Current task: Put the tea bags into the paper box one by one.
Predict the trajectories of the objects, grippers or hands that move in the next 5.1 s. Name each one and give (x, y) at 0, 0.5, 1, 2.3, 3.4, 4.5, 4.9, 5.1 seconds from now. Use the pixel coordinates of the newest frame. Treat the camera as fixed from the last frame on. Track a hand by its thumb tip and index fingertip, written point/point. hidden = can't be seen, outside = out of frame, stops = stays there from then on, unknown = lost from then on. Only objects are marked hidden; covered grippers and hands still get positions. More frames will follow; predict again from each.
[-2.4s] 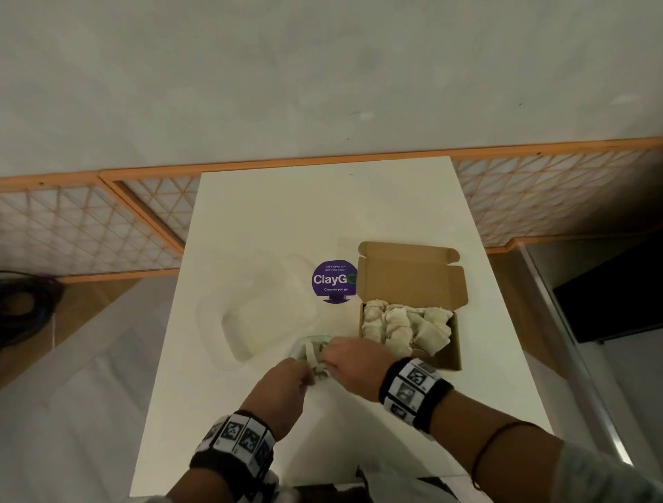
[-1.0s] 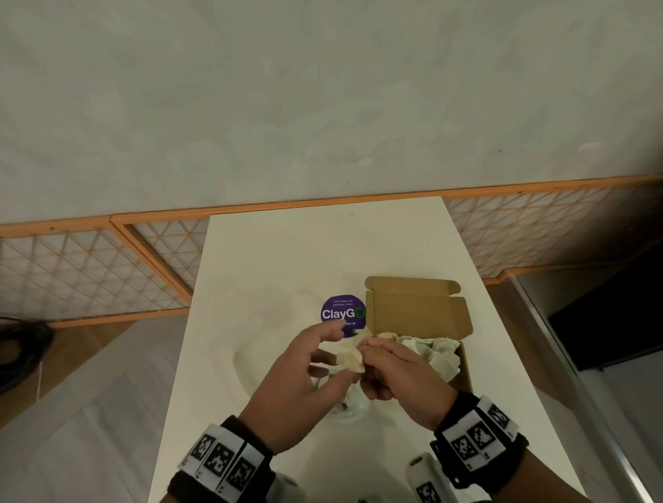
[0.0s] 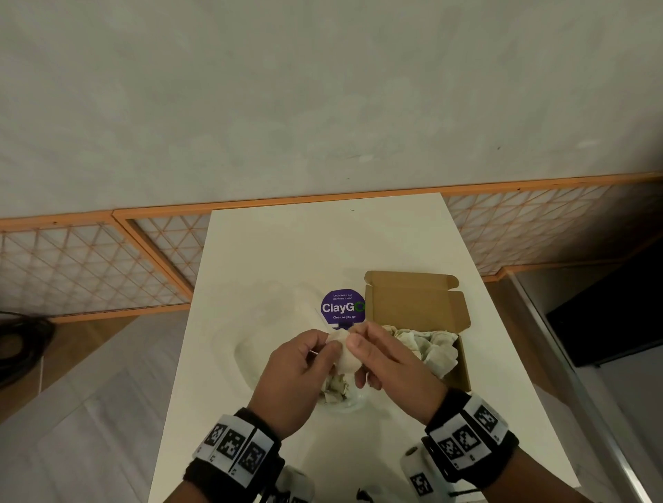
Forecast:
white tea bag: (345, 353) (344, 351) (351, 355) (300, 376) (301, 400) (362, 385) (362, 377) (353, 385)
white tea bag: hidden hidden hidden hidden hidden (353, 339) (358, 339) (370, 342)
left hand: (333, 343)/(339, 358) (318, 351)/(331, 366) (333, 343)/(343, 348) (286, 363)/(286, 371) (294, 390)/(292, 396) (356, 372)/(354, 377) (349, 361)/(347, 368) (345, 376)/(343, 383)
right hand: (349, 338)/(347, 349) (357, 349)/(361, 358) (361, 354)/(364, 361) (330, 375)/(314, 368) (327, 366)/(325, 360) (352, 345)/(356, 327) (374, 336)/(367, 313) (388, 338)/(374, 311)

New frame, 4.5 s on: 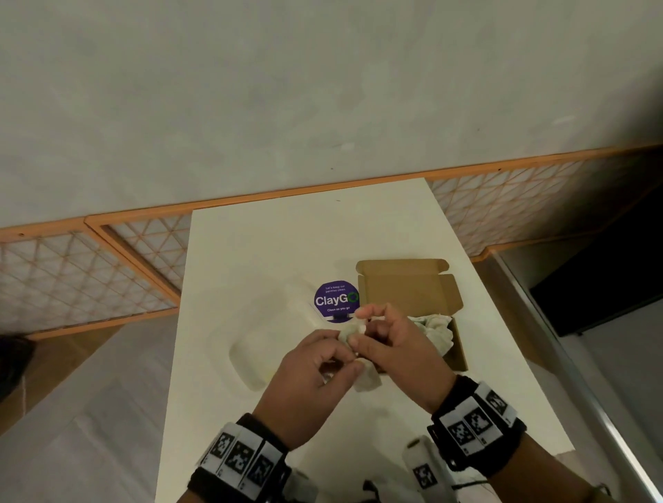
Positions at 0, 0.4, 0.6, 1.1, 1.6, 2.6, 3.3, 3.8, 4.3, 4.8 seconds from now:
white tea bag: (366, 376) (365, 369) (357, 378) (386, 389) (380, 390) (297, 405) (301, 396) (340, 384) (372, 352) (367, 345)
white tea bag: (352, 332) (357, 331) (370, 333) (399, 370) (385, 368) hidden hidden hidden hidden hidden
white tea bag: hidden hidden hidden hidden hidden hidden (332, 364) (364, 339) (378, 324) hidden
left hand: (358, 365)/(357, 370) (351, 355)/(349, 361) (348, 369)/(346, 377) (380, 370)/(378, 374) (377, 369)/(373, 370) (290, 396)/(299, 393) (293, 389)/(302, 387) (330, 370)/(336, 374) (360, 337)/(367, 335) (364, 340)/(372, 319)
right hand: (352, 338)/(354, 319) (373, 327)/(365, 304) (388, 328)/(372, 302) (384, 354)/(348, 327) (376, 349)/(341, 329) (332, 365)/(333, 353) (341, 358)/(344, 365) (376, 339)/(371, 336) (386, 333)/(382, 330) (374, 352)/(367, 322)

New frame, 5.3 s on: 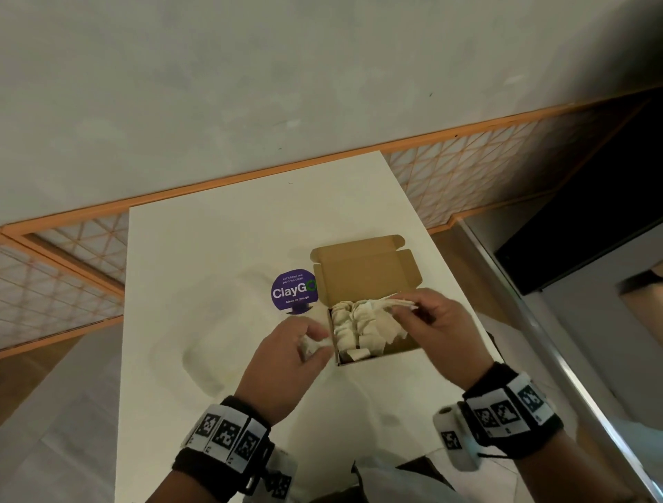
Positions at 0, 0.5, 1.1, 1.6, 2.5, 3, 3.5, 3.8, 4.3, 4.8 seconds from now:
white tea bag: (387, 323) (396, 327) (400, 305) (406, 308) hidden hidden hidden hidden hidden hidden
white tea bag: hidden hidden (333, 359) (390, 332) (377, 327) (381, 323) (398, 319) (397, 318) (400, 333) hidden
left hand: (331, 345)/(326, 338) (307, 392)/(302, 374) (353, 359)/(346, 338) (386, 332)/(387, 322) (375, 325)/(374, 325) (376, 326)/(372, 326) (331, 358)/(333, 365) (314, 383)/(314, 390) (312, 383)/(313, 385) (294, 392)/(293, 382)
right hand: (393, 310)/(388, 305) (400, 328)/(406, 335) (405, 304)/(412, 315) (420, 307)/(424, 315) (408, 319)/(407, 311) (391, 317)/(394, 323) (414, 318)/(414, 322) (420, 303)/(419, 307) (399, 324)/(402, 327) (369, 327)/(370, 322)

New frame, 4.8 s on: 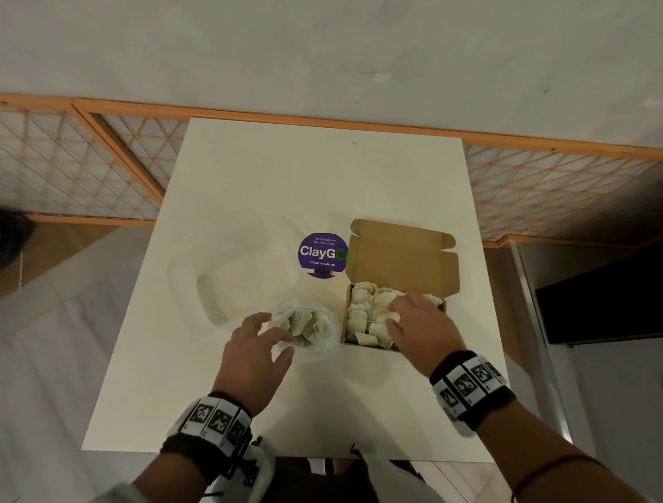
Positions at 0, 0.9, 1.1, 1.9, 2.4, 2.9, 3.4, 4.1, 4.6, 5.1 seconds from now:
white tea bag: hidden (285, 338) (280, 335) (288, 331) (235, 336) (206, 361) (228, 354) (275, 336) (279, 349) (268, 335)
white tea bag: hidden hidden hidden hidden hidden hidden (295, 333) (305, 310) (297, 312) hidden
left hand: (292, 351)/(294, 342) (267, 350)/(284, 324) (270, 347)/(284, 323) (278, 324)/(285, 323) (225, 319)/(218, 337) (196, 347)/(186, 359) (223, 334)/(225, 343) (274, 318)/(275, 324) (272, 346)/(272, 345) (264, 313)/(266, 313)
right hand: (388, 317)/(390, 312) (300, 339)/(297, 330) (284, 340)/(289, 338) (311, 311)/(293, 325) (283, 335)/(275, 332) (289, 327)/(288, 323) (302, 319)/(307, 334) (304, 326)/(300, 315) (307, 298)/(308, 304) (273, 291)/(261, 277)

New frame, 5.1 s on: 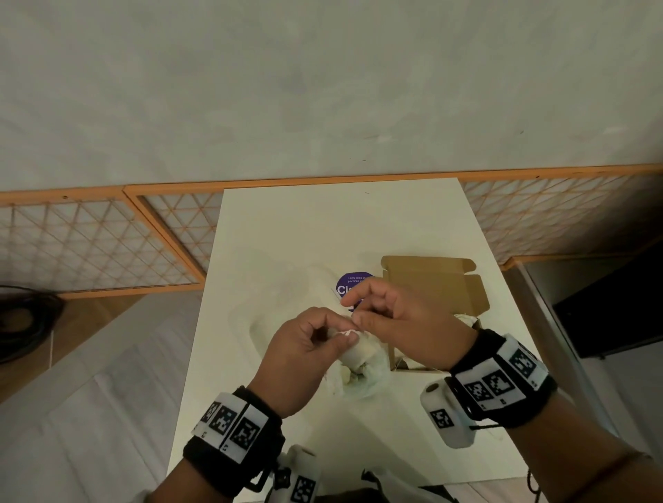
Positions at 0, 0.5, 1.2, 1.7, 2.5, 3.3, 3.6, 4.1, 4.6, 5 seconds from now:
white tea bag: (357, 351) (317, 356) (324, 356) (386, 370) (394, 345) (457, 342) (461, 351) stops
white tea bag: hidden hidden (368, 334) (406, 333) hidden hidden hidden hidden hidden hidden
left hand: (351, 333)/(353, 333) (312, 344)/(315, 330) (317, 341)/(323, 338) (391, 351)/(394, 350) (388, 342)/(387, 340) (362, 380)/(360, 378) (358, 375)/(359, 375) (329, 385)/(342, 357) (348, 387)/(375, 350) (334, 369)/(347, 342)
right hand: (356, 314)/(344, 304) (343, 365)/(351, 375) (375, 337)/(380, 341) (401, 336)/(392, 302) (379, 362)/(379, 360) (456, 351)/(462, 347) (464, 357)/(470, 355) (395, 356)/(392, 361) (362, 367)/(357, 357) (367, 358)/(370, 365)

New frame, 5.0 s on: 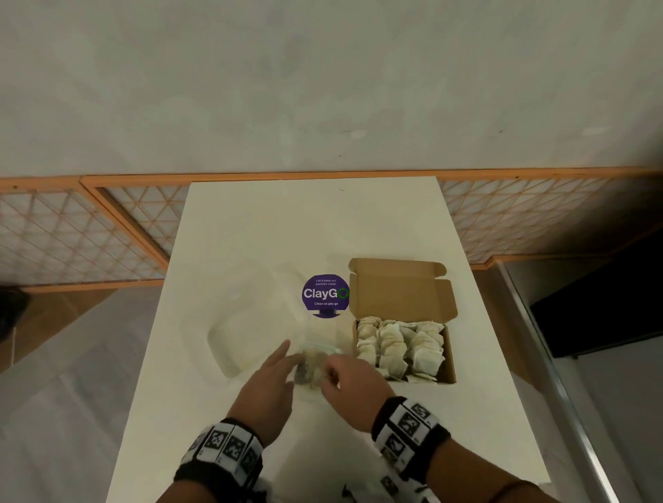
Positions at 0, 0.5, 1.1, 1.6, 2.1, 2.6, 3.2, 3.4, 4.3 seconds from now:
white tea bag: (314, 368) (322, 348) (312, 340) (299, 362) (264, 408) (259, 398) (256, 391) (258, 387) (307, 372)
white tea bag: hidden hidden hidden hidden hidden hidden hidden (316, 387) (326, 349)
left hand: (287, 383)/(304, 353) (291, 345)/(316, 330) (300, 332)/(298, 334) (302, 364)/(312, 352) (265, 396)/(274, 406) (254, 390)/(264, 391) (257, 383)/(265, 388) (261, 378)/(268, 382) (315, 365)/(307, 363)
right hand: (321, 372)/(325, 379) (333, 338)/(319, 343) (323, 350)/(323, 316) (302, 354)/(303, 332) (304, 377)/(295, 373) (312, 372)/(313, 374) (316, 381)/(318, 380) (318, 383)/(323, 376) (327, 361)/(332, 313)

